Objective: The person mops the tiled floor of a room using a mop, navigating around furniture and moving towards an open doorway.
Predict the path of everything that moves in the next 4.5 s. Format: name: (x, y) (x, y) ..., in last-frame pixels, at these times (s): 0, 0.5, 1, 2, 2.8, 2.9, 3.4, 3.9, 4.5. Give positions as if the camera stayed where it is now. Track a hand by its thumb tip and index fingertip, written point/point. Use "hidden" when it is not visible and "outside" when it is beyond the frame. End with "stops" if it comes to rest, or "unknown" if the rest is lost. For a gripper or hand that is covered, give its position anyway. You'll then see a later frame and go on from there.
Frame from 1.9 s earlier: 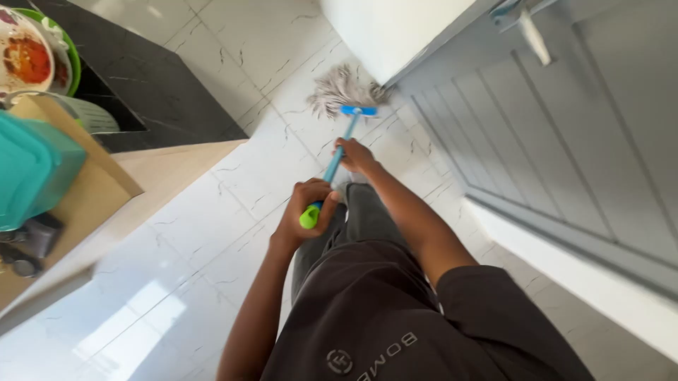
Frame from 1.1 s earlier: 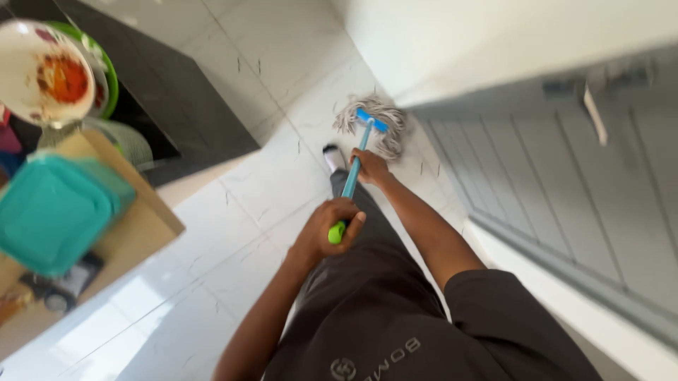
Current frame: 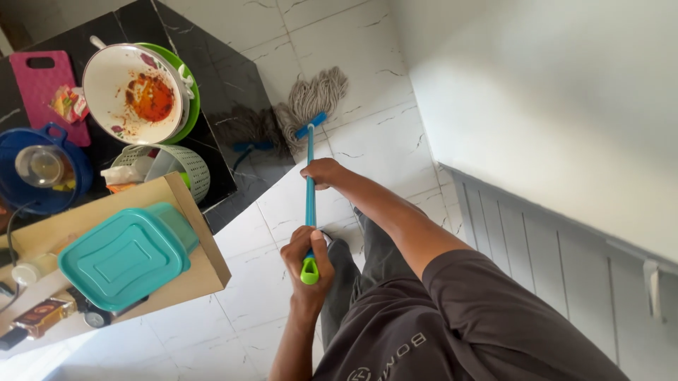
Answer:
string mop with blue handle: (310, 182) (307, 211) (369, 246) outside outside outside (370, 301) (360, 298) outside
left hand: (316, 231)/(320, 253) (308, 269)/(306, 285) (384, 309)/(372, 315) outside outside outside outside outside outside
right hand: (316, 186)/(313, 182) (305, 199)/(304, 197) (355, 218)/(355, 214) (443, 364)/(441, 360) (420, 350)/(421, 348) (414, 337)/(413, 336) (362, 251)/(359, 254) (340, 257)/(342, 253) (405, 335)/(407, 330)

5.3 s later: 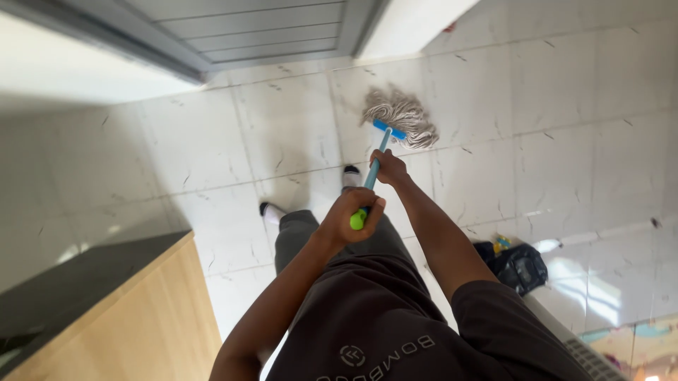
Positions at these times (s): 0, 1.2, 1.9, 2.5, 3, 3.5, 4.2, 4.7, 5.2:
string mop with blue handle: (375, 168) (187, 228) (352, 157) (385, 175) (259, 216) (166, 262) (295, 217) (411, 235) (417, 234)
left hand: (383, 202)/(369, 216) (185, 254)/(191, 265) (382, 195)/(366, 212) (399, 203)/(387, 214) (231, 266)/(235, 286) (141, 310)/(146, 331) (285, 269)/(274, 285) (436, 290)/(418, 296) (454, 313)/(442, 317)
right hand: (372, 167)/(372, 162) (215, 223)/(212, 222) (350, 156)/(348, 152) (379, 172)/(381, 169) (272, 197)/(275, 189) (193, 246)/(194, 242) (308, 204)/(306, 198) (394, 221)/(397, 214) (394, 209)/(397, 205)

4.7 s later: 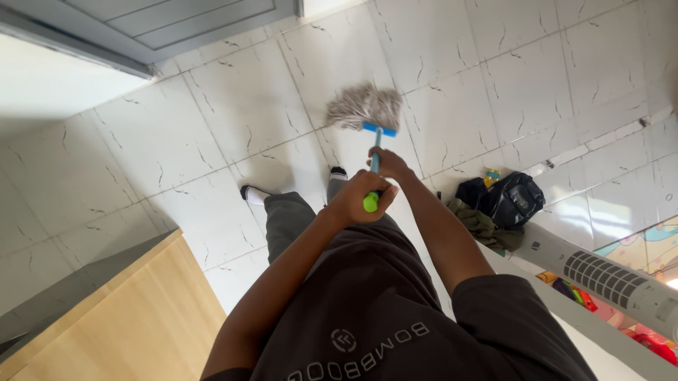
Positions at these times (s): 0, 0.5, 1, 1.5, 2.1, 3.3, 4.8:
string mop with blue handle: (376, 162) (382, 158) (367, 76) (382, 58) (428, 182) (395, 67) (436, 163)
left hand: (396, 190)/(381, 203) (419, 209)/(409, 217) (416, 106)/(408, 115) (426, 50)/(407, 63) (474, 191)/(455, 198) (453, 99)/(440, 110) (475, 184)/(455, 189)
right hand: (366, 163)/(368, 156) (363, 151)/(365, 146) (347, 85)/(348, 78) (357, 74)/(359, 70) (401, 186)/(404, 178) (365, 79)/(362, 72) (406, 151)/(410, 153)

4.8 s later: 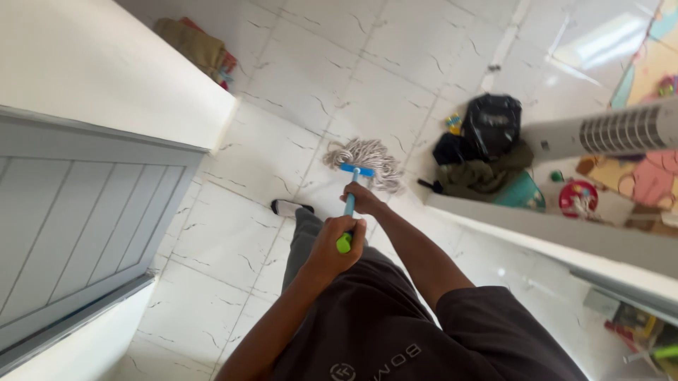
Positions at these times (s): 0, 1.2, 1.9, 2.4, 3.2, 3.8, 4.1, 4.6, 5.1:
string mop with blue handle: (351, 203) (244, 153) (324, 173) (335, 200) (292, 376) (289, 377) (297, 329) (305, 290) (269, 367)
left hand: (364, 223)/(353, 239) (260, 145)/(268, 152) (340, 175)/(332, 172) (347, 183)/(349, 187) (301, 336)/(300, 334) (303, 333)/(295, 335) (311, 288)/(303, 289) (315, 255)/(314, 247) (284, 318)/(275, 315)
right hand: (338, 197)/(343, 194) (230, 179)/(234, 158) (326, 199)/(320, 199) (337, 248)/(347, 239) outside outside outside (334, 374)/(336, 358) outside

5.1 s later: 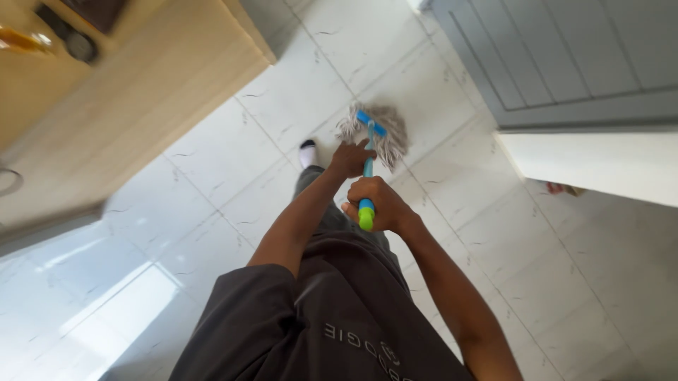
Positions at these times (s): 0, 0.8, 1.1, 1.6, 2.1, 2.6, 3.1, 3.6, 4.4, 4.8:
string mop with blue handle: (369, 166) (304, 89) (333, 127) (392, 229) (389, 231) (265, 171) (265, 158) (318, 188) (404, 227) (382, 228)
left hand: (367, 167)/(373, 159) (311, 104)/(313, 93) (332, 139)/(337, 129) (390, 228)/(399, 218) (383, 239)/(396, 231) (275, 166)/(279, 156) (274, 153)/(276, 143) (321, 186)/(325, 178) (380, 220)/(378, 217) (399, 260)/(406, 250)
right hand: (344, 207)/(359, 207) (285, 134)/(299, 135) (316, 168)/(335, 171) (369, 268)/(386, 279) (355, 255)/(369, 268) (228, 228)/(248, 229) (235, 205)/(254, 211) (286, 226)/(300, 240) (418, 237)/(415, 248) (367, 221)/(371, 206)

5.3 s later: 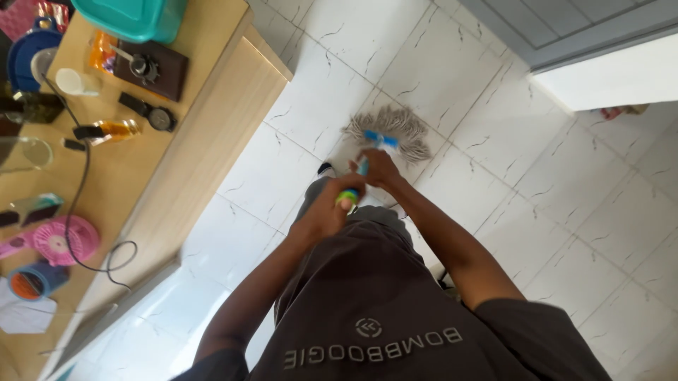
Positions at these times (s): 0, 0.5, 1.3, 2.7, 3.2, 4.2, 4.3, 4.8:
string mop with blue handle: (363, 167) (337, 140) (486, 240) (434, 227) (513, 278) (440, 285) (442, 286) (473, 308)
left hand: (354, 203)/(358, 200) (361, 196)/(349, 195) (511, 287)/(508, 283) (467, 326)/(439, 284) (556, 357)/(529, 326) (466, 344)/(441, 317) (463, 350)/(443, 319) (496, 372)/(480, 350)
right hand: (348, 166)/(360, 164) (319, 143)/(327, 138) (453, 219)/(456, 221) (397, 200)/(399, 202) (476, 241)/(474, 244) (419, 248)/(414, 251) (419, 249)/(415, 251) (444, 273)/(443, 276)

